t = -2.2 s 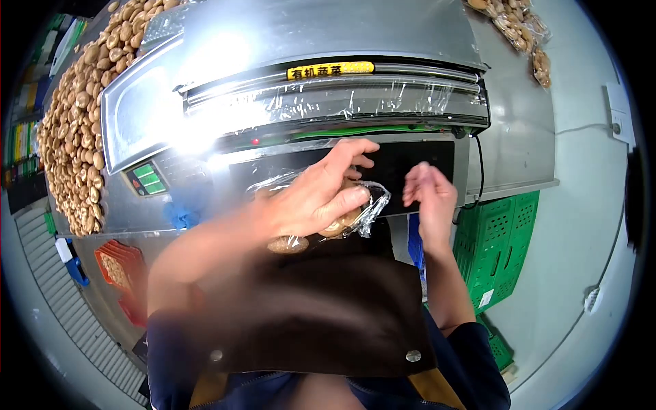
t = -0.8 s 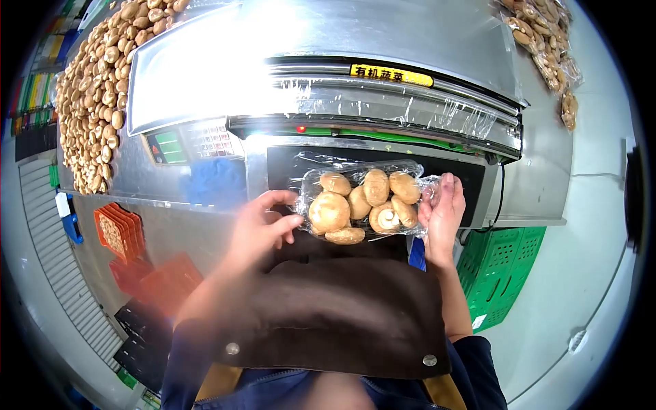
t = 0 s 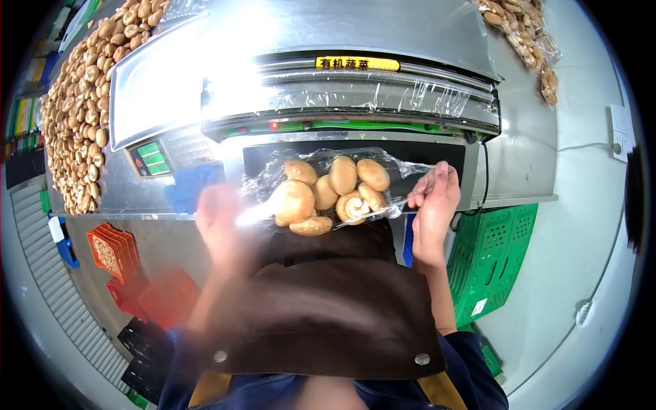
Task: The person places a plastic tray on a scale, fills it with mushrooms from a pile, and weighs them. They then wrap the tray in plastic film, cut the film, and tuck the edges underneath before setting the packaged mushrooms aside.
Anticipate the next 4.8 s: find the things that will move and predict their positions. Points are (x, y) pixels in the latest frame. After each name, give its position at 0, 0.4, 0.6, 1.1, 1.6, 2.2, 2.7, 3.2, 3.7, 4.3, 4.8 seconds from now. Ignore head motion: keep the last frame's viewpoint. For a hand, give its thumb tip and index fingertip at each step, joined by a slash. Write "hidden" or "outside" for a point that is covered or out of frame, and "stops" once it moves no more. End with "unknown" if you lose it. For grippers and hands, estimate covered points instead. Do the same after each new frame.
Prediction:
film-wrapped tray of mushrooms: (330, 193) (329, 191) (328, 190) (292, 201) (290, 202) (291, 201) (291, 202) (289, 202) (294, 200) (314, 231) (311, 240)
left hand: (228, 188)/(233, 192) (222, 186)/(229, 188) (221, 183)/(226, 186) (204, 182)/(208, 185) (209, 181)/(214, 185) (208, 180)/(213, 184) (204, 183)/(208, 188) (204, 186)/(208, 189) (202, 188)/(206, 192) (213, 214)/(218, 216) (259, 227)/(256, 227)
right hand: (447, 165)/(432, 173) (443, 174)/(426, 174) (438, 176)/(424, 176) (454, 177)/(443, 183) (348, 233)/(355, 229) (351, 246)/(359, 237) (379, 245)/(382, 231) (418, 183)/(410, 184) (400, 178)/(383, 191) (438, 178)/(433, 199) (373, 216)/(373, 224)

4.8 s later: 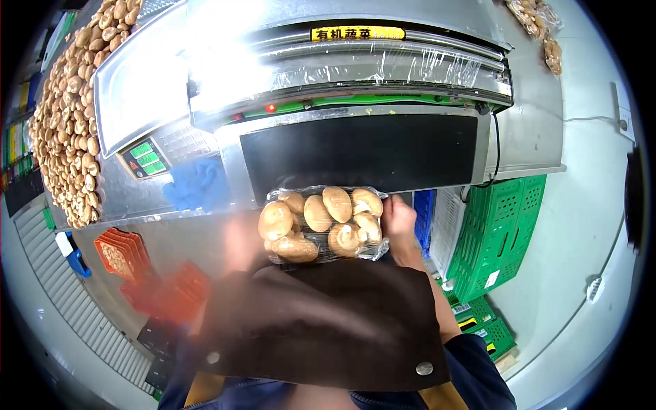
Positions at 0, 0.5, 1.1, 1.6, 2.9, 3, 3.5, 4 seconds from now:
film-wrapped tray of mushrooms: (322, 224) (324, 265) (277, 334) (223, 219) outside outside outside (385, 54)
sheet of clear plastic film: hidden hidden (350, 67) (350, 67) (350, 67) (360, 72) outside (366, 59)
left hand: (266, 217)/(263, 217) (298, 215)/(296, 218) (241, 346)/(317, 293) (156, 218)/(183, 198) (212, 72)/(238, 22) (240, 67)/(272, 34) unknown
right hand: (385, 194)/(385, 203) (313, 252)/(315, 252) (322, 233)/(320, 232) (245, 209)/(251, 186) (493, 62)/(477, 34) (481, 64)/(462, 44) unknown

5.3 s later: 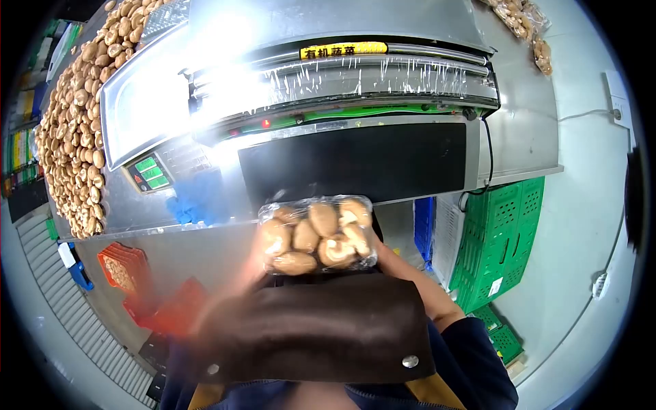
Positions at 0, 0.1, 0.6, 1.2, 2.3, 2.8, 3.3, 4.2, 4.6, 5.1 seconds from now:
film-wrapped tray of mushrooms: (316, 236) (329, 255) (339, 300) hidden hidden hidden hidden hidden hidden hidden
clear plastic tray: hidden hidden hidden hidden (151, 27) (68, 152) (116, 204) (92, 161) (80, 168) (120, 125)
bunch of brown mushrooms: hidden hidden hidden hidden hidden hidden hidden (88, 153) (75, 167) (113, 126)
sheet of clear plastic film: (316, 231) (329, 249) (336, 287) hidden hidden hidden hidden hidden hidden hidden
left hand: (281, 229)/(282, 234) (295, 233)/(293, 233) (356, 302)/(377, 280) (167, 202)/(185, 200) (104, 181)/(109, 179) (60, 186)/(63, 171) (110, 224)/(115, 221) (90, 179)/(88, 173) (78, 189)/(77, 182) (100, 156)/(94, 147)
right hand: (337, 220)/(328, 220) (319, 236)/(307, 236) (411, 247)/(391, 210) unknown

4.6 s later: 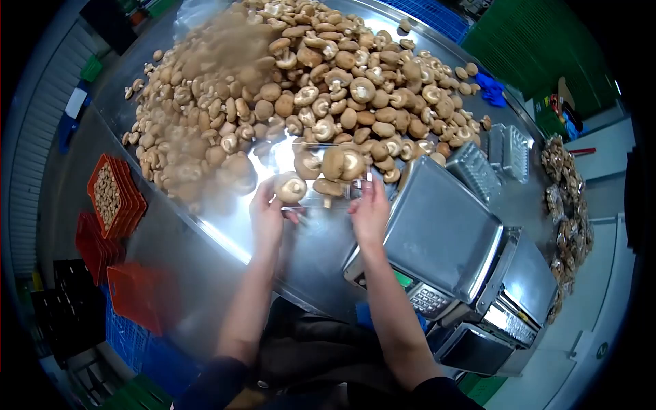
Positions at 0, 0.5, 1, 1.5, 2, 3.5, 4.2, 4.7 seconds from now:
clear plastic tray: (320, 178) (432, 238) (439, 240) (439, 240) (439, 240) (439, 240) (446, 243) (538, 300)
bunch of brown mushrooms: (324, 174) (435, 238) (444, 238) (444, 238) (444, 238) (446, 236) (450, 241) (539, 299)
large brown mushroom: hidden hidden hidden (413, 192) (455, 256) (459, 249) (460, 253) (539, 307)
brown mushroom: hidden hidden hidden (357, 214) (420, 226) (428, 225) (427, 226) (536, 288)
left hand: (289, 194)/(287, 178) (394, 235)/(395, 215) (350, 191)/(336, 175) (361, 224)/(355, 196) (429, 230)/(430, 211) (439, 247)/(438, 216) (424, 225)/(423, 212) (537, 289)/(535, 279)
right hand: (371, 184)/(368, 174) (462, 253)/(464, 245) (335, 169)/(332, 144) (445, 198)/(432, 170) (469, 254)/(474, 239) (443, 249)/(476, 234) (481, 244)/(482, 235) (554, 306)/(555, 296)

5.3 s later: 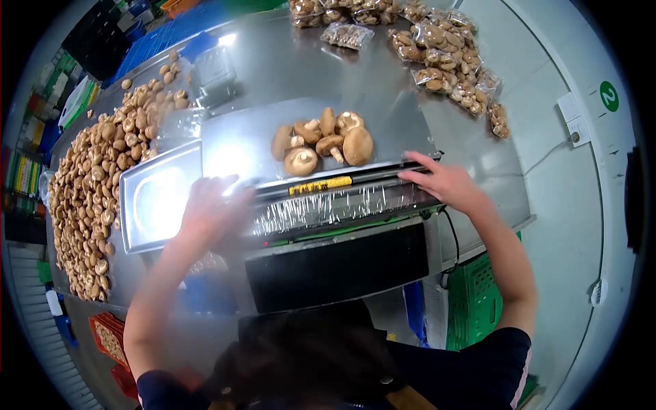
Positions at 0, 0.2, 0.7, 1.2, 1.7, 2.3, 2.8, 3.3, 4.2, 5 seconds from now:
clear plastic tray: (322, 142) (322, 142) (322, 142) (337, 274) (312, 316) (313, 379) (298, 338) hidden hidden hidden
clear plastic tray: hidden hidden hidden hidden hidden hidden hidden hidden (171, 134) (104, 186)
bunch of brown mushrooms: (321, 141) (321, 141) (321, 141) (335, 274) (311, 316) (311, 386) (297, 341) hidden hidden hidden
large brown mushroom: (358, 146) (358, 146) (358, 146) (374, 287) (344, 323) (358, 372) (347, 347) hidden hidden hidden
sheet of clear plastic film: (326, 209) (327, 203) (315, 134) (338, 253) (317, 314) (313, 377) (301, 330) hidden hidden hidden
left hand: (233, 217)/(251, 188) (247, 233)/(253, 223) (280, 134)/(264, 117) (291, 267)/(279, 264) (241, 296)/(242, 315) (286, 360)/(302, 332) (263, 334)/(275, 323) (146, 304)/(139, 291) (120, 199)/(113, 188) (102, 365)/(114, 362)
right hand: (424, 188)/(407, 178) (416, 197)/(406, 191) (358, 108)/(363, 97) (383, 251)/(385, 255) (381, 284)/(389, 302) (279, 364)/(278, 366) (314, 335)/(316, 330) (260, 125)/(253, 126) (179, 147)/(174, 114) (99, 186)/(105, 177)

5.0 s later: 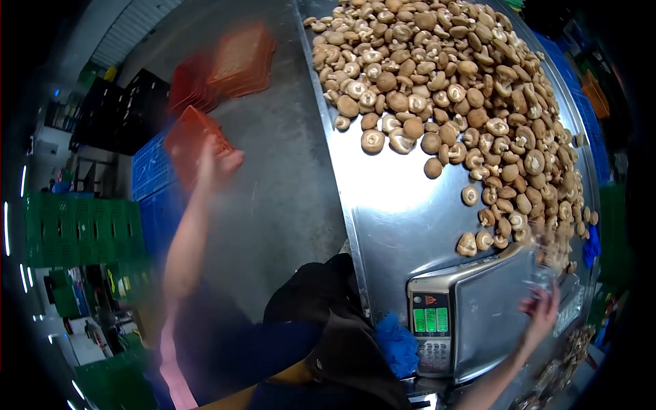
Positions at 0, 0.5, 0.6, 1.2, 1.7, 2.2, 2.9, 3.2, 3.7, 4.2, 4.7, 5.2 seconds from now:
clear plastic tray: (541, 269) (416, 218) (418, 213) (466, 149) (480, 191) (496, 309) (497, 314) (497, 314) (497, 314) (497, 314) (504, 350) outside
bunch of brown mushrooms: hidden hidden hidden (468, 145) (483, 192) (498, 310) (507, 323) (508, 323) (502, 321) (501, 321) (506, 353) outside
left hand: (210, 136)/(224, 145) (395, 197)/(392, 198) (395, 196)/(393, 198) (447, 138)/(453, 139) (459, 169)/(457, 172) (483, 295)/(489, 287) (485, 301)/(506, 293) (481, 298)/(508, 278) (514, 312)/(525, 301) (505, 293)/(509, 270) (495, 337)/(506, 310) outside/(501, 401)
right hand: (546, 292)/(549, 280) (431, 243)/(440, 234) (432, 236)/(436, 229) (482, 180)/(483, 172) (487, 227)/(503, 218) (482, 338)/(504, 338) (502, 335)/(522, 336) (499, 349)/(521, 343) (511, 336)/(522, 326) (510, 351)/(515, 346) (506, 374)/(518, 370) outside

